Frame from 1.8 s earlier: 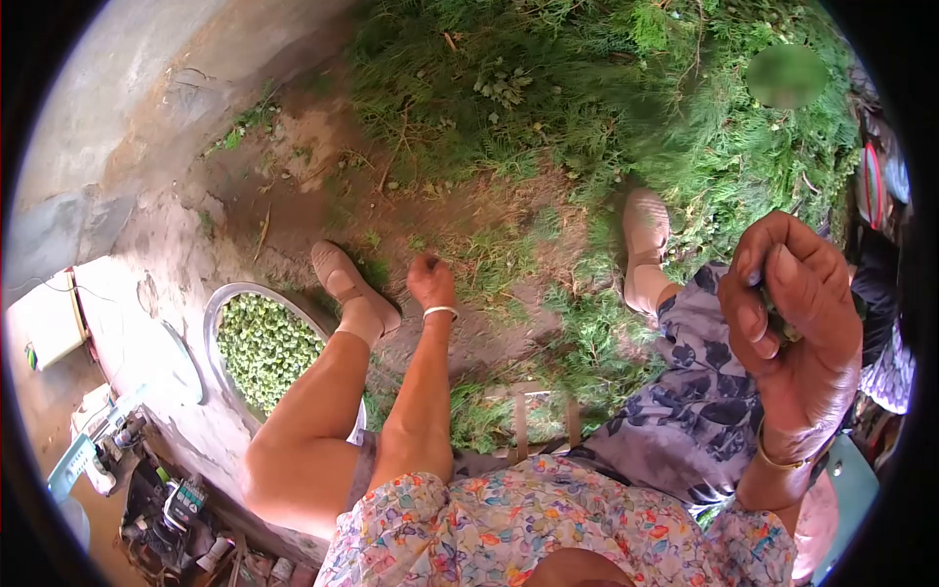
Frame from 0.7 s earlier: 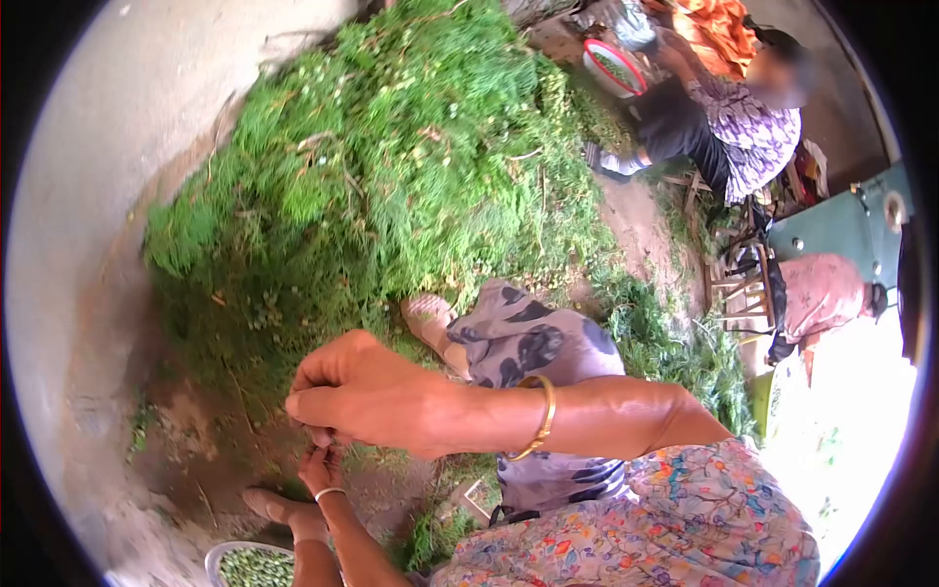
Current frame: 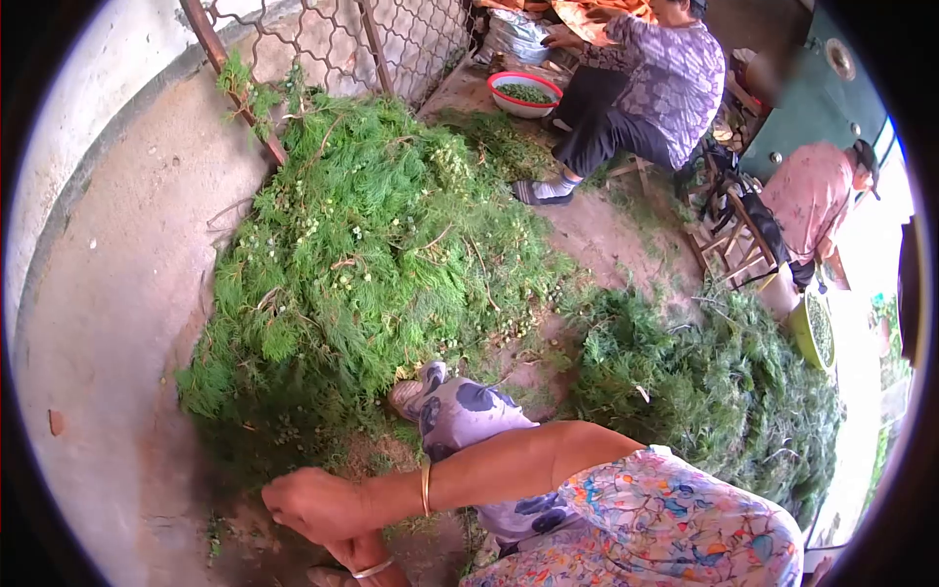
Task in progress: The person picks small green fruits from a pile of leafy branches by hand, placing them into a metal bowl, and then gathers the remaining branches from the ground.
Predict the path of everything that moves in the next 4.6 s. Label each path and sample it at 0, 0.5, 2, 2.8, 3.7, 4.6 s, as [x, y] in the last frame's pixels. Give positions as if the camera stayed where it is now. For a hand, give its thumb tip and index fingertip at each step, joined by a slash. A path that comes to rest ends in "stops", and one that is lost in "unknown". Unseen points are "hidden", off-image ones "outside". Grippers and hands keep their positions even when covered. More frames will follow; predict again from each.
handful of small green fruits: hidden hidden [325, 551] outside hidden hidden
left hand: [298, 505]/[301, 494] [299, 511]/[305, 506] [291, 549]/[303, 531] outside outside [309, 445]/[286, 428]
right hand: [281, 518]/[283, 504] [317, 585]/[309, 562] [303, 521]/[291, 514] [288, 490]/[288, 485] [382, 530]/[374, 523] [385, 492]/[360, 478]

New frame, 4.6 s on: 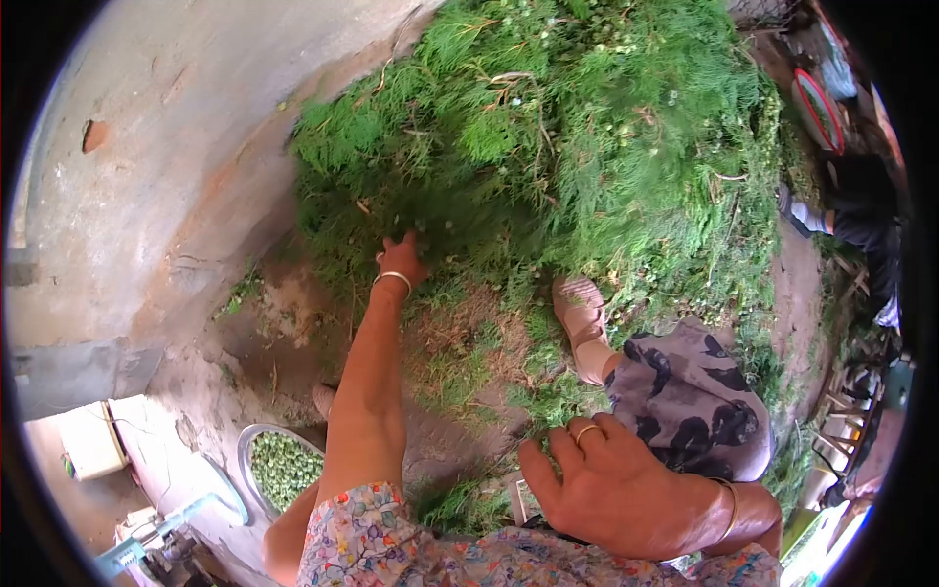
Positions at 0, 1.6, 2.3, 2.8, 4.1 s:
small cluster of green fruits: hidden [509, 506] [500, 530] [228, 545] hidden
left hand: [426, 271]/[410, 235] [495, 488]/[498, 489] [481, 527]/[491, 522] [227, 547]/[223, 537] [472, 461]/[473, 452]
right hand: [565, 484]/[544, 445] [546, 516]/[546, 505] [529, 529]/[520, 513] [579, 501]/[581, 479] [549, 473]/[557, 449]

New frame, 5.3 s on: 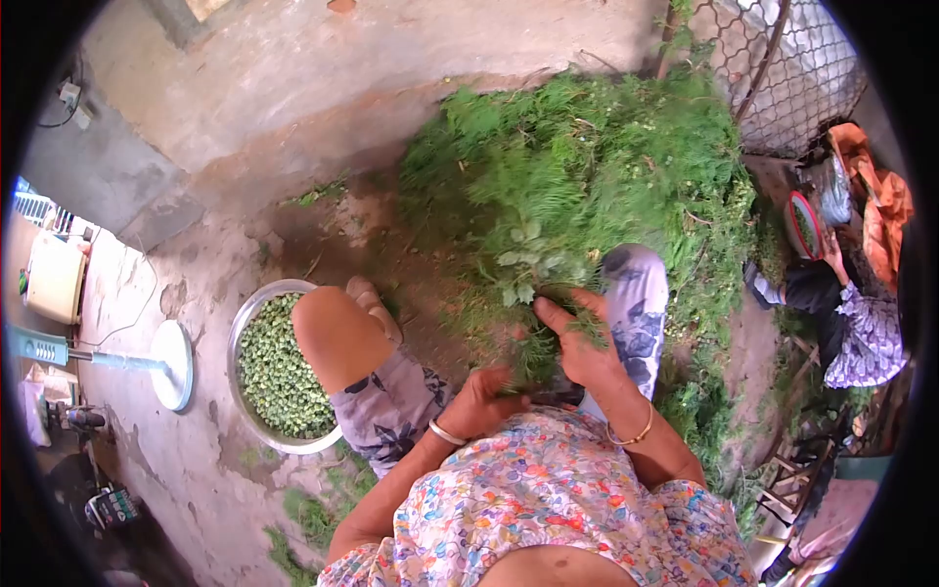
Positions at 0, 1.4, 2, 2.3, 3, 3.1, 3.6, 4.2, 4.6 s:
leafy cypress branch: [525, 286] [517, 314] [510, 319] [514, 325] [528, 316] [529, 312] [515, 324] [521, 321] [512, 324]
handful of small green fruits: hidden hidden hidden hidden [471, 340] [456, 336] [487, 353] hidden hidden
left hand: [528, 400]/[535, 382] [496, 344]/[499, 338] [516, 335]/[516, 339] [515, 349]/[520, 347] [445, 313]/[478, 319] [444, 312]/[464, 315] [494, 326]/[499, 337] [488, 326]/[491, 330] [505, 335]/[504, 330]
right hand: [543, 305]/[540, 301] [535, 343]/[548, 335] [521, 357]/[522, 352] [535, 343]/[539, 350] [547, 330]/[550, 346] [549, 329]/[550, 341] [535, 341]/[538, 347] [541, 339]/[542, 346] [528, 353]/[541, 346]

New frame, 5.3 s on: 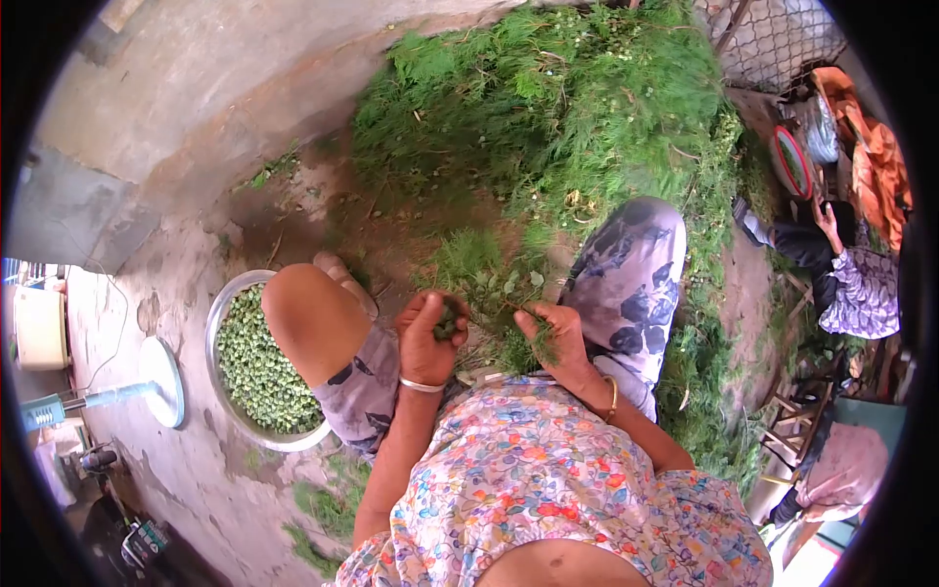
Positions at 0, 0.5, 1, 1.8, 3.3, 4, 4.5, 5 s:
leafy cypress branch: [499, 293] [484, 301] [493, 307] [499, 311] [523, 276] [522, 273] [518, 275] [498, 292]
handful of small green fruits: [445, 320] hidden hidden hidden [484, 342] [478, 332] [471, 332] [452, 334]
left hand: [432, 297]/[441, 297] [495, 314]/[463, 296] [484, 315]/[475, 305] [482, 311]/[478, 306] [492, 318]/[502, 316] [473, 308]/[493, 306] [459, 305]/[474, 309] [471, 300]/[471, 301]
right hand: [519, 315]/[528, 321] [508, 347]/[510, 335] [502, 346]/[508, 333] [513, 339]/[515, 323] [513, 313]/[519, 283] [529, 302]/[533, 285] [517, 303]/[533, 296] [514, 317]/[520, 309]

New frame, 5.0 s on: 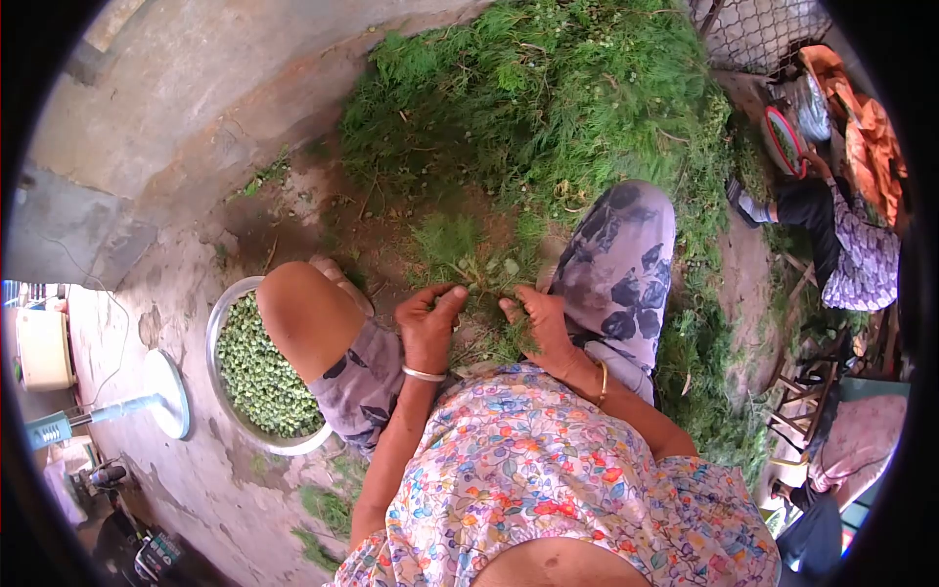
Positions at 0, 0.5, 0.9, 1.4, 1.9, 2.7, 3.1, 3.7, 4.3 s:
leafy cypress branch: [484, 282] [480, 292] [495, 264] [490, 267] [480, 284] [486, 300] [497, 284] [466, 279] [467, 308]
handful of small green fruits: [440, 326] [418, 328] [399, 330] hidden hidden hidden hidden hidden hidden
left hand: [458, 292]/[458, 292] [456, 301]/[454, 299] [386, 316]/[393, 301] [204, 365]/[204, 365] [407, 305]/[400, 287] [477, 315]/[461, 294] [445, 301]/[446, 305] [475, 304]/[465, 290] [460, 316]/[455, 307]
right hand: [502, 306]/[508, 298] [502, 329]/[507, 310] [523, 292]/[527, 294] [516, 293]/[513, 286] [504, 308]/[500, 294] [492, 333]/[493, 307] [506, 306]/[507, 306] [493, 316]/[489, 296] [485, 323]/[481, 317]

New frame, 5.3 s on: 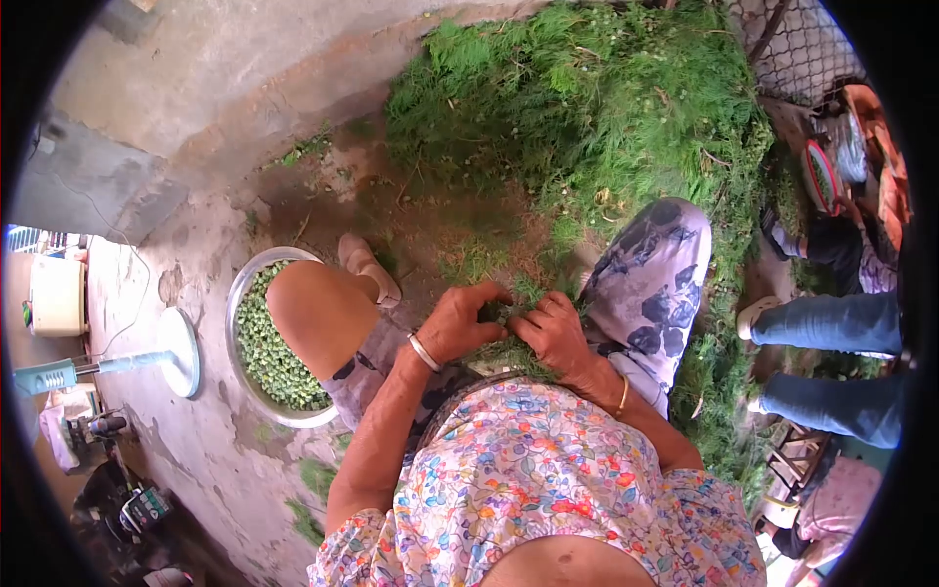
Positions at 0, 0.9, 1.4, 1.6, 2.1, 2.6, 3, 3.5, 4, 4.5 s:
leafy cypress branch: [511, 314] [505, 308] [527, 275] [506, 286] [497, 295] [557, 263] [492, 275] [552, 236] [628, 256] [768, 255]
handful of small green fruits: hidden [432, 270] [449, 300] [467, 303] [377, 303] [276, 303] [327, 338] [228, 343] hidden hidden
left hand: [500, 333]/[503, 303] [422, 257]/[426, 244] [451, 274]/[459, 279] [475, 280]/[479, 277] [473, 288]/[475, 283] [251, 279]/[265, 280] [300, 308]/[312, 299] [201, 327]/[221, 323] [237, 358]/[243, 370] [215, 300]/[205, 305]
right hand: [523, 339]/[513, 324] [541, 331]/[532, 308] [549, 300]/[548, 293] [539, 310]/[532, 305] [528, 319]/[527, 311] [571, 280]/[559, 280] [516, 304]/[509, 284] [596, 234]/[558, 242] [645, 239]/[623, 247] [788, 262]/[768, 257]

